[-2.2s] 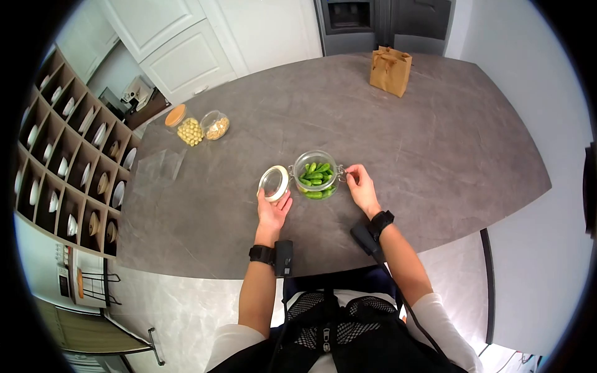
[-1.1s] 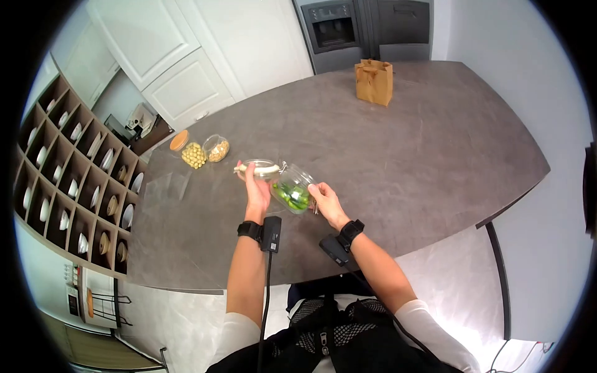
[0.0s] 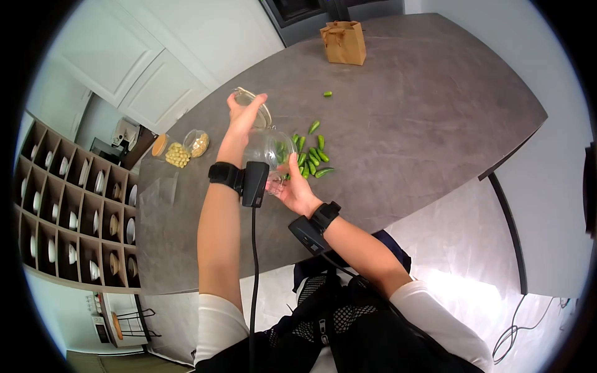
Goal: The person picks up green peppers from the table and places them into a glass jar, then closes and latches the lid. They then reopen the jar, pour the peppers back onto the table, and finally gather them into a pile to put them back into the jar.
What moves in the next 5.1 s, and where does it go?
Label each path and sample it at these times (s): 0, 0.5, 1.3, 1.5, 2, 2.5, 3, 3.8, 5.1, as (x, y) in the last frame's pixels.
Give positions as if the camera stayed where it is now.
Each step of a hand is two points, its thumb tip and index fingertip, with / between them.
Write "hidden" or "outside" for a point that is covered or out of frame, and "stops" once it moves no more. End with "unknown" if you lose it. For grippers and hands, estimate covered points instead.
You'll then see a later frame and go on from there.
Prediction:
glass clip-top jar: (270, 154) (248, 183) stops
hinged glass jar lid: (254, 107) (216, 155) (218, 201) stops
bunch of green peppers: (308, 157) (308, 157) (308, 157) (308, 157) (308, 157) (308, 157) (308, 157) (295, 159) (298, 154)
short green pepper piece: (327, 94) (327, 94) (327, 94) (327, 94) (327, 94) (327, 94) (316, 84) hidden (290, 139)
left hand: (268, 95)/(237, 94) (206, 154)/(197, 150) (208, 208)/(215, 199) (211, 204)/(218, 198) (223, 216)/(223, 217) (244, 215)/(230, 212) (244, 215)/(230, 211) (243, 213)/(229, 211) (317, 169)/(310, 160)
right hand: (295, 153)/(273, 168) (259, 181)/(262, 188) (248, 209)/(255, 192) (248, 204)/(254, 184) (277, 176)/(278, 158) (335, 93)/(336, 86) (318, 86)/(312, 83) (274, 172)/(262, 169) (335, 141)/(345, 127)

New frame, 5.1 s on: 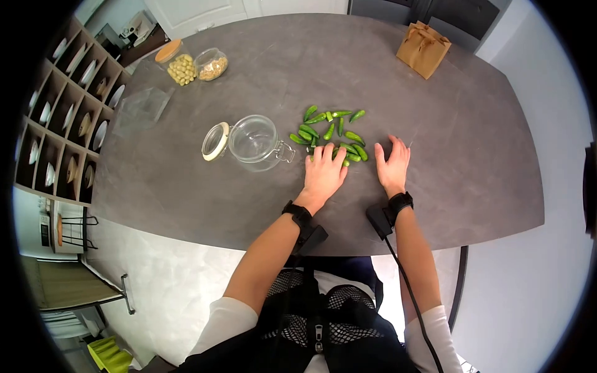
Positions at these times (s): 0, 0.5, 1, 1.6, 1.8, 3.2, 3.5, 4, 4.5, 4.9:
left hand: (344, 165)/(342, 151) (339, 162)/(335, 149) (344, 162)/(340, 149) (307, 133)/(305, 123) (241, 114)/(239, 110) (253, 120)/(251, 118) (253, 118)/(251, 118) (254, 117)/(250, 117) (340, 167)/(334, 148) (335, 169)/(333, 158)

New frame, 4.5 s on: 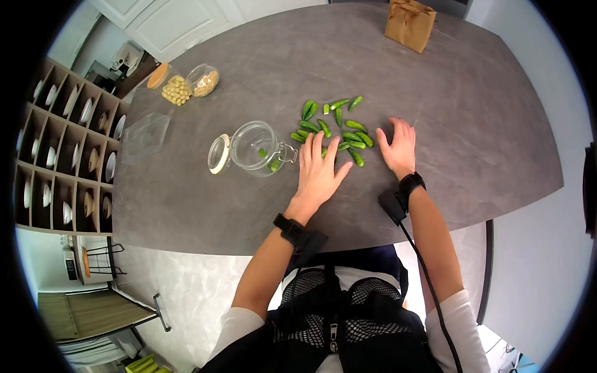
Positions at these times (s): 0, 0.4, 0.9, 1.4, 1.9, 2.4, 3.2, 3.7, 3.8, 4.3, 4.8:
bunch of green peppers: (332, 131) (331, 132) (335, 127) (335, 127) (335, 127) (333, 126) (322, 121) stops
left hand: (344, 159)/(334, 140) (341, 161)/(337, 150) (270, 123)/(262, 115) (250, 126)/(246, 123) (344, 155)/(341, 130) (373, 159)/(370, 144) (245, 113)/(244, 113) (226, 116)/(232, 114) (226, 115)/(231, 112) (356, 104)/(327, 90) (362, 112)/(340, 94)

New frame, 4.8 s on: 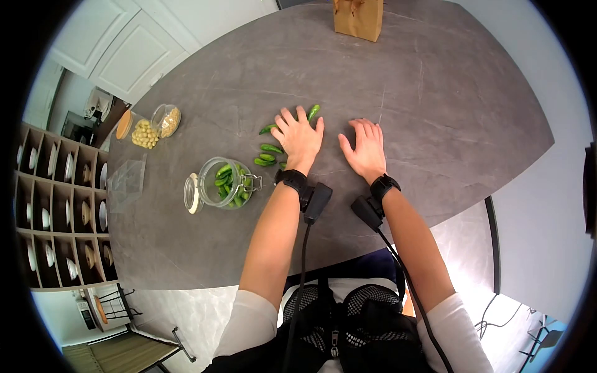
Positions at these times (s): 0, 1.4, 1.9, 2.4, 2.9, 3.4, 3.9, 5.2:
bunch of green peppers: (285, 138) (200, 149) (184, 164) (224, 195) stops
left hand: (322, 120)/(296, 106) (204, 150)/(196, 145) (189, 170)/(185, 161) (200, 185)/(198, 173) (298, 155)/(275, 141) (298, 166)/(291, 173) (204, 155)/(203, 160) (168, 212)/(170, 210)

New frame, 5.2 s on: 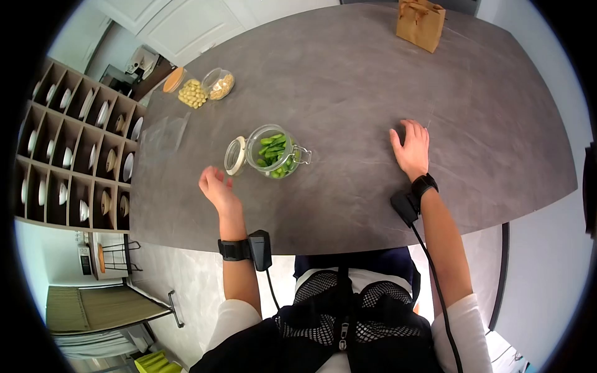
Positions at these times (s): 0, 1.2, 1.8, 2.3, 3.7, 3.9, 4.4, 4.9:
glass clip-top jar: (272, 152) (272, 152) (272, 152) (278, 152) (285, 150) (286, 150) (282, 147) (279, 150)
hinged glass jar lid: (235, 156) (232, 161) (240, 166) (216, 158) (280, 141) stops
left hand: (209, 167)/(209, 167) (229, 170)/(233, 169) (243, 172)/(263, 170) (223, 164)/(221, 166) (296, 170)/(295, 142) (300, 168)/(300, 137) (304, 163)/(304, 135) (303, 163)/(303, 137)
right hand: (393, 132)/(403, 122) (393, 133)/(404, 123) (358, 145)/(365, 126) (318, 159)/(323, 137) (325, 151)/(323, 131) (332, 149)/(329, 130) (329, 124)/(323, 109) (327, 124)/(312, 115)

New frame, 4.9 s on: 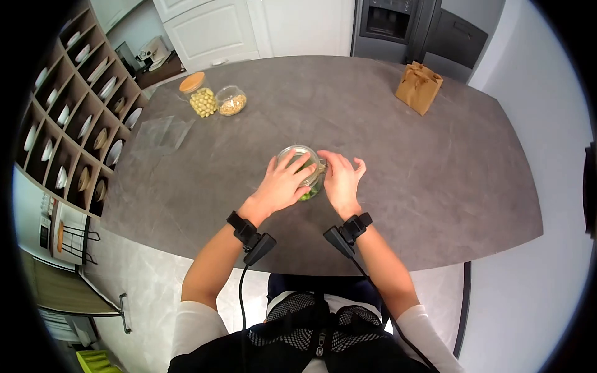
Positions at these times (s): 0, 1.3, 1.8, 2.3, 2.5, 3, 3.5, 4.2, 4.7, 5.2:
glass clip-top jar: (303, 173) (301, 171) (303, 171) (311, 171) (312, 172) (315, 172) (315, 172) (315, 172) (315, 172) (323, 168)
hinged glass jar lid: (299, 165) (299, 164) (301, 164) (309, 165) (310, 167) (314, 165) (314, 165) (314, 165) (314, 165) (322, 160)
left hand: (306, 190)/(311, 168) (308, 188)/(323, 163) (312, 187)/(323, 160) (313, 185)/(324, 156) (313, 186)/(324, 157) (280, 161)/(271, 139) (297, 168)/(289, 154) (269, 188)/(273, 186) (305, 189)/(278, 164) (337, 175)/(325, 145)
right hand: (333, 162)/(324, 152) (331, 160)/(330, 160) (325, 153)/(334, 172) (324, 157)/(323, 171) (332, 159)/(331, 159) (367, 164)/(361, 161) (343, 183)/(340, 173) (385, 174)/(380, 169) (351, 167)/(352, 163) (343, 157)/(339, 170)

